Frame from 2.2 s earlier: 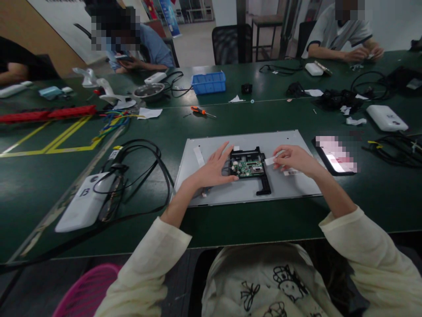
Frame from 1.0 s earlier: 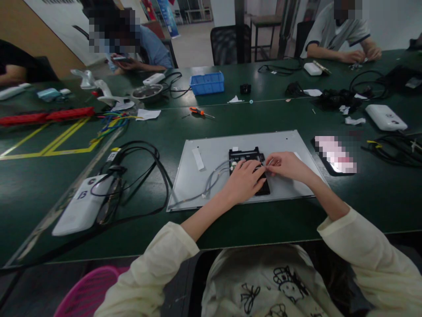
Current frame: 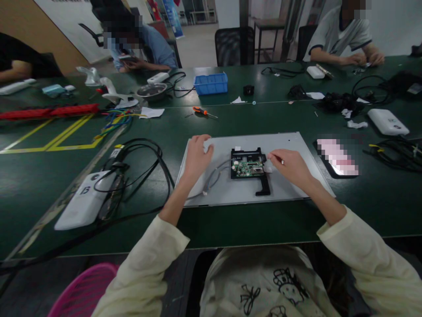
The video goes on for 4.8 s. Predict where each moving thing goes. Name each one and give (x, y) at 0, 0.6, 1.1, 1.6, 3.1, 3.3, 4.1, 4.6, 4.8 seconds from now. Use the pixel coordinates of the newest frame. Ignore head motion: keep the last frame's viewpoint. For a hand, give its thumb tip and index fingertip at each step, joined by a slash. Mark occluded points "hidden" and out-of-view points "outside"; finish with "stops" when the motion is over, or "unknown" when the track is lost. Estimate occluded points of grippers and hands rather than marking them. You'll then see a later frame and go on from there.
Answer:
long white tape strip: (201, 158) (201, 159) (203, 154) (212, 176) (217, 179) stops
left hand: (212, 146)/(212, 139) (198, 153)/(202, 147) (194, 145)/(195, 143) (209, 165)/(210, 165) (219, 172)/(220, 174) (216, 178)/(216, 178) (215, 179)/(215, 178) (212, 176)/(213, 176) (211, 175)/(211, 176)
right hand: (269, 157)/(269, 163) (263, 163)/(261, 166) (264, 161)/(259, 161) (245, 179)/(236, 166) (227, 209)/(220, 189) (227, 209)/(220, 189) (226, 215)/(222, 193) (230, 215)/(225, 196) (230, 215)/(226, 197)

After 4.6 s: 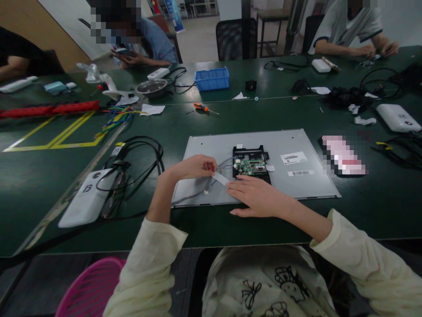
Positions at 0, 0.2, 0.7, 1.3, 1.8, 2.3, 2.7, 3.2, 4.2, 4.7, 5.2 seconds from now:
long white tape strip: (221, 179) (221, 178) (219, 177) (219, 177) (219, 177) (219, 177) (216, 174) (200, 166) (197, 165) stops
left hand: (214, 174)/(214, 174) (213, 173)/(212, 174) (207, 172)/(207, 173) (214, 161)/(212, 160) (205, 160)/(208, 162) (213, 164)/(209, 169) (206, 165)/(205, 169) (190, 158)/(188, 160) (221, 146)/(223, 142) (241, 144)/(243, 140) (238, 145)/(241, 145)
right hand: (232, 215)/(227, 195) (232, 214)/(227, 195) (232, 212)/(229, 197) (245, 183)/(238, 171) (275, 155)/(271, 149) (275, 157)/(271, 153) (276, 159)/(272, 156) (272, 170)/(270, 167) (255, 173)/(253, 155) stops

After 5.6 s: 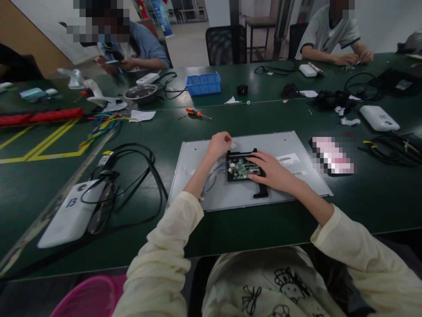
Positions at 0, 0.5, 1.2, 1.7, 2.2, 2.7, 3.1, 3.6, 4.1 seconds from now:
left hand: (229, 142)/(232, 142) (224, 137)/(227, 134) (238, 181)/(237, 149) (237, 183)/(236, 149) unknown
right hand: (250, 177)/(247, 160) (257, 165)/(252, 153) (252, 175)/(250, 152) (274, 155)/(270, 148) (278, 162)/(273, 159) (273, 153)/(270, 149) (243, 149)/(238, 147) (235, 145)/(234, 148) (241, 146)/(243, 149)

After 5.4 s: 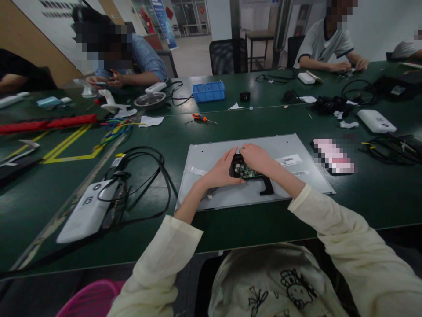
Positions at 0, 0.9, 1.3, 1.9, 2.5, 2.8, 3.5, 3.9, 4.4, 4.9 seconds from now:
short white tape strip: hidden (281, 161) (281, 160) (277, 164) (269, 167) stops
left hand: (245, 183)/(239, 147) (244, 183)/(240, 147) (244, 183)/(240, 147) (247, 182)/(245, 148) (260, 180)/(265, 164) (263, 179)/(270, 167) (261, 178)/(268, 169) (260, 179)/(269, 168) (244, 165)/(247, 150) (197, 164)/(191, 156)
right hand: (245, 154)/(243, 156) (282, 160)/(278, 155) (281, 163)/(278, 160) (278, 162)/(277, 161) (272, 166)/(267, 162) (271, 166)/(266, 161) (271, 167)/(268, 168) (272, 166)/(268, 168) (274, 161)/(269, 162) (272, 164)/(267, 165)

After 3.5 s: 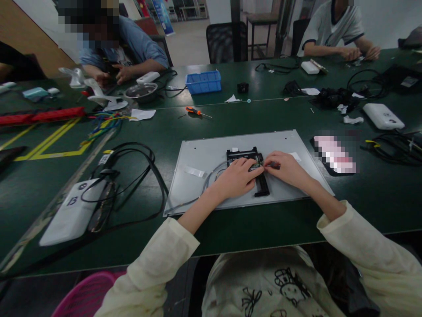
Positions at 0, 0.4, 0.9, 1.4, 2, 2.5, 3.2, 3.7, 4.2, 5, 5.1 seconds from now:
long white tape strip: (194, 171) (194, 171) (194, 171) (195, 172) (196, 169) (205, 171) (210, 179) (215, 181) stops
left hand: (256, 180)/(264, 170) (254, 180)/(265, 169) (237, 166)/(241, 150) (189, 164)/(181, 155) (184, 162)/(188, 159) (192, 162)/(194, 160) (201, 171)/(205, 168) (213, 181)/(212, 181) (213, 182)/(210, 181) (204, 174)/(205, 176) (203, 172)/(204, 173)
right hand: (267, 168)/(264, 169) (268, 166)/(264, 169) (270, 162)/(265, 162) (268, 165)/(262, 166) (267, 165)/(261, 166) (239, 178)/(228, 172) (218, 216)/(212, 195) (219, 215)/(214, 196) (221, 215)/(214, 197) (227, 214)/(219, 202) (228, 213)/(220, 203)

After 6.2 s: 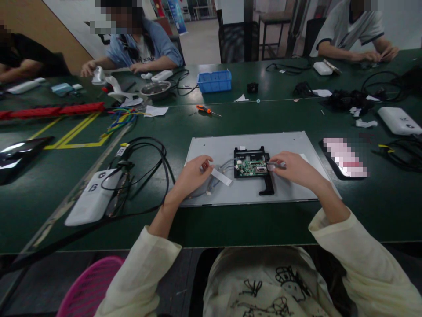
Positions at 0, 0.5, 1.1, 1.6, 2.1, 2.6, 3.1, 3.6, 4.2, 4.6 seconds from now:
long white tape strip: (221, 177) (219, 175) (208, 168) (212, 172) (212, 172) (212, 172) (212, 172) (212, 172) hidden hidden
short white tape strip: (271, 167) (272, 168) (278, 161) (279, 158) stops
left hand: (213, 167)/(214, 163) (208, 166)/(212, 165) (202, 161)/(207, 156) (231, 147)/(234, 143) (243, 147)/(245, 145) (242, 149)/(244, 145) (240, 140)/(241, 141) (218, 149)/(221, 147) unknown
right hand: (274, 168)/(269, 164) (274, 169)/(271, 167) (284, 162)/(281, 161) (283, 157)/(280, 153) (261, 172)/(255, 164) (259, 173)/(253, 165) (259, 173)/(253, 165) (278, 158)/(272, 150) (279, 162)/(273, 155) (282, 159)/(278, 152)

